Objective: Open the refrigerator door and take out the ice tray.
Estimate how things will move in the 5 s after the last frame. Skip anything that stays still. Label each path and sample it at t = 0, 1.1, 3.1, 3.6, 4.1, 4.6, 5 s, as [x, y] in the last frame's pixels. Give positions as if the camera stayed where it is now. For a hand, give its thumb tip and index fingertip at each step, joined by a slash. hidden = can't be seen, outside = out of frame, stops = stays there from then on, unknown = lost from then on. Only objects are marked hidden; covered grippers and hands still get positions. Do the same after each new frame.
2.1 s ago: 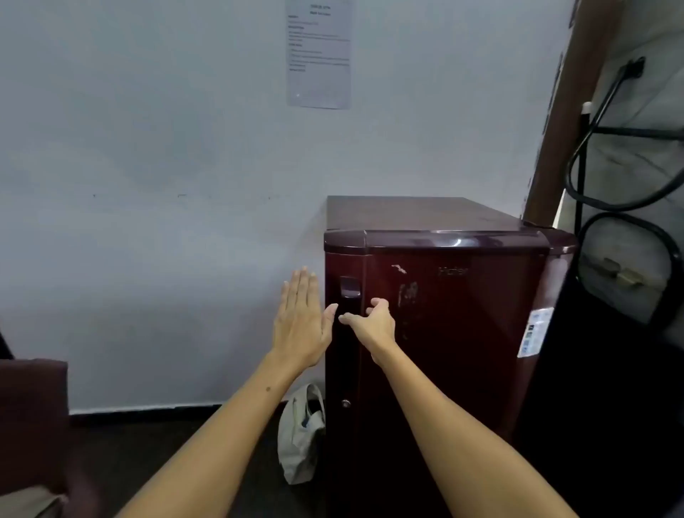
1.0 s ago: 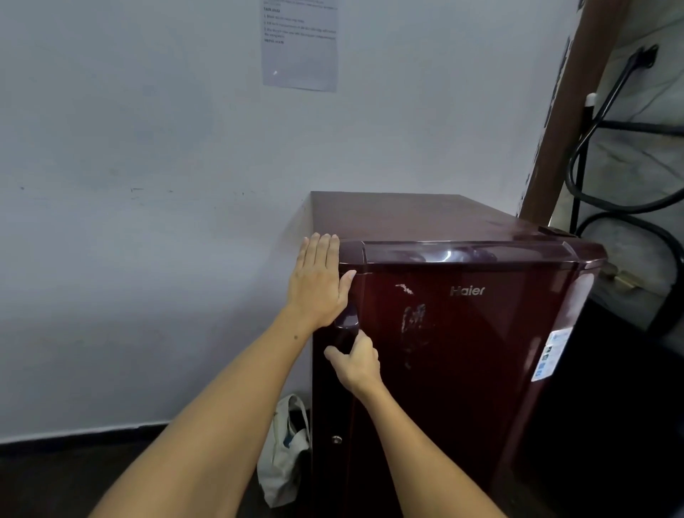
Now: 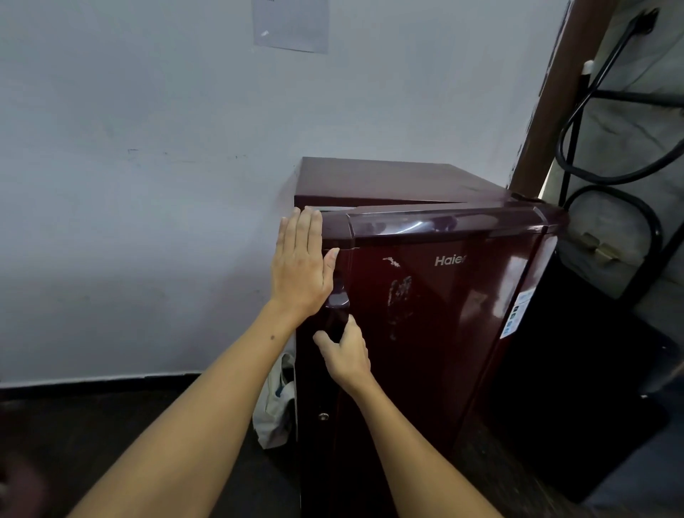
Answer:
maroon refrigerator door: [417, 363] [522, 428] [579, 393] stops
left hand: [333, 245]/[314, 215] [488, 464]/[427, 392] unknown
right hand: [315, 333]/[325, 328] outside/[544, 460] unknown

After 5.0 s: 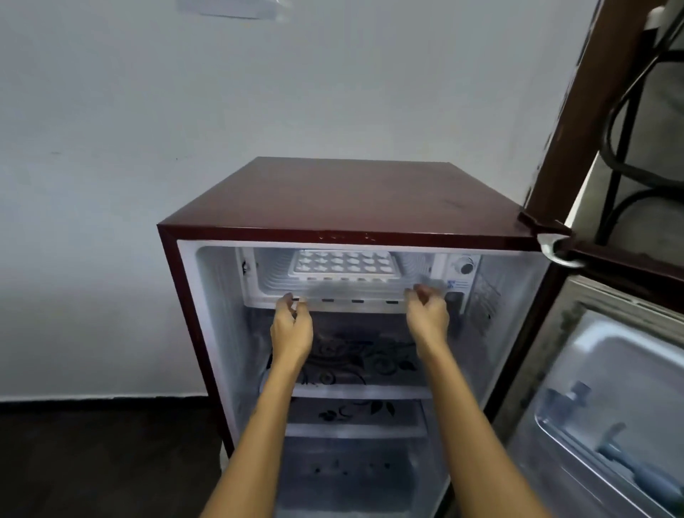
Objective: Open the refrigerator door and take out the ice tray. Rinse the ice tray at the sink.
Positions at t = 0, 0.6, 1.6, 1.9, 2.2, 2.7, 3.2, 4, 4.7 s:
white ice tray: [344, 264] [344, 269] [345, 357] [355, 446] [380, 496] outside hidden hidden hidden
left hand: [300, 297]/[290, 291] [299, 269]/[303, 277] [263, 372]/[249, 357] [254, 464]/[238, 436] [267, 507]/[277, 489] outside outside unknown
right hand: [410, 290]/[415, 285] [396, 268]/[397, 269] [425, 393]/[437, 369] [461, 517]/[462, 495] outside outside unknown

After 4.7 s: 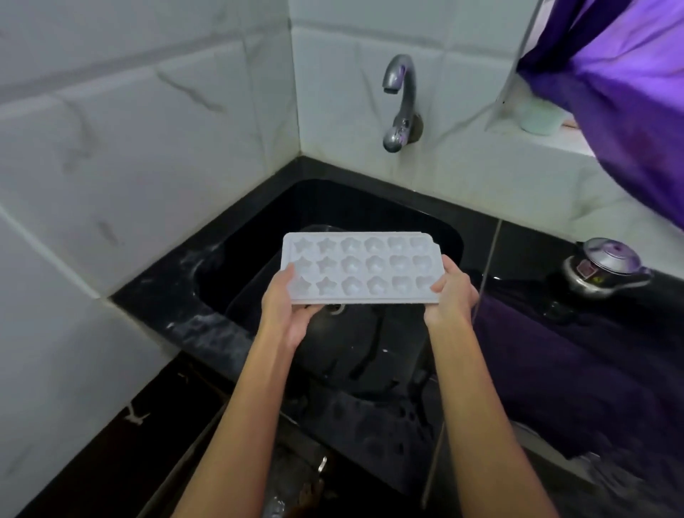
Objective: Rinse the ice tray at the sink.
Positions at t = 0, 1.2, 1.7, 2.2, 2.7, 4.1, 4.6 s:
white ice tray: [362, 267] [390, 207] [393, 209] [377, 214] [387, 213] [391, 225] [384, 225]
left hand: [295, 265]/[309, 261] [337, 192]/[347, 195] [340, 196]/[350, 198] [325, 206]/[334, 204] [329, 207]/[339, 204] [347, 217]/[360, 221] [331, 215]/[347, 217]
right hand: [430, 291]/[431, 257] [389, 124]/[393, 137] [385, 131]/[389, 150] [363, 200]/[387, 185] [345, 204]/[361, 184] [357, 210]/[363, 198] [395, 209]/[426, 204]

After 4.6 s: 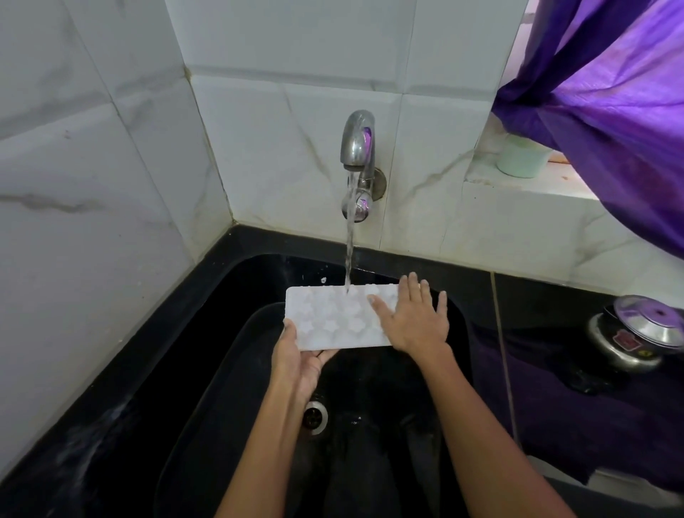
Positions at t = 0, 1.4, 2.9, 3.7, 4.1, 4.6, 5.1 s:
white ice tray: [363, 316] [371, 343] [386, 325] [345, 321] [347, 304] [316, 316] [276, 318]
left hand: [290, 318]/[312, 313] [292, 344]/[299, 334] [310, 305]/[318, 306] [262, 322]/[286, 317] [270, 302]/[293, 301] [231, 317]/[252, 315] [191, 334]/[208, 331]
right hand: [375, 295]/[408, 275] [405, 300]/[447, 314] [457, 317]/[465, 318] [416, 307]/[420, 305] [419, 300]/[424, 292] [392, 313]/[395, 301] [352, 300]/[354, 290]

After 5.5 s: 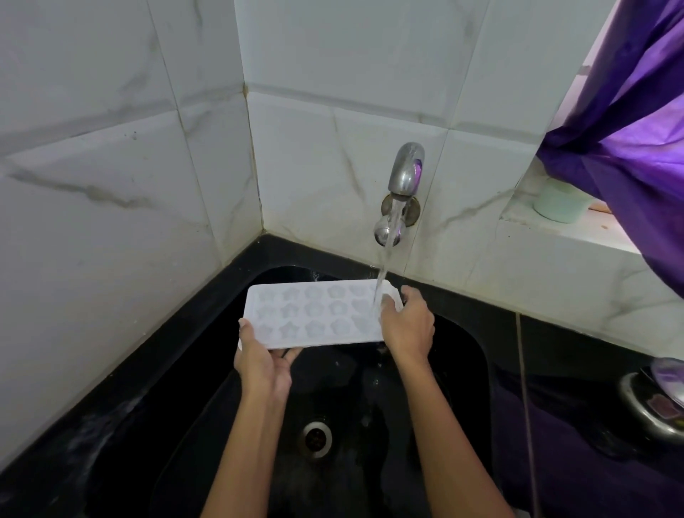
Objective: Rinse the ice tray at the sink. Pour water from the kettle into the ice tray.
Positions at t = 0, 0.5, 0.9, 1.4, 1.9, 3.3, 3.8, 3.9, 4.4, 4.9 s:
white ice tray: [323, 314] [363, 325] [358, 336] [342, 381] [373, 447] [403, 466] [397, 466] [397, 467] [391, 465] [391, 469]
left hand: [248, 316]/[261, 314] [290, 318]/[303, 316] [276, 332]/[293, 329] [243, 379]/[269, 372] [253, 454]/[294, 438] [263, 505]/[318, 465] [258, 510]/[313, 467] [262, 511]/[315, 467] [258, 509]/[307, 469] [256, 509]/[307, 468]
right hand: [389, 292]/[403, 285] [381, 215]/[378, 227] [387, 212]/[381, 225] [455, 320]/[439, 328] [488, 406]/[457, 416] [502, 430]/[461, 401] [491, 442]/[457, 413] [487, 440]/[459, 416] [478, 444]/[451, 421] [479, 448]/[458, 442]

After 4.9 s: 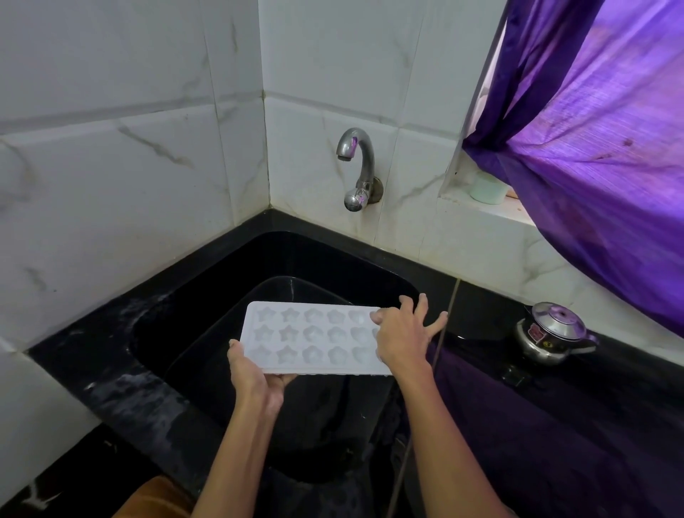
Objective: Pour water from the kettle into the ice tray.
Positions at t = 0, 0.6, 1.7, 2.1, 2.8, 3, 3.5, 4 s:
right hand: [387, 334]/[374, 328] [383, 334]/[354, 319] [383, 335]/[357, 320] [371, 339]/[331, 312] [365, 338]/[335, 311] [364, 337]/[333, 317] [357, 325]/[340, 307] [343, 326]/[314, 309]

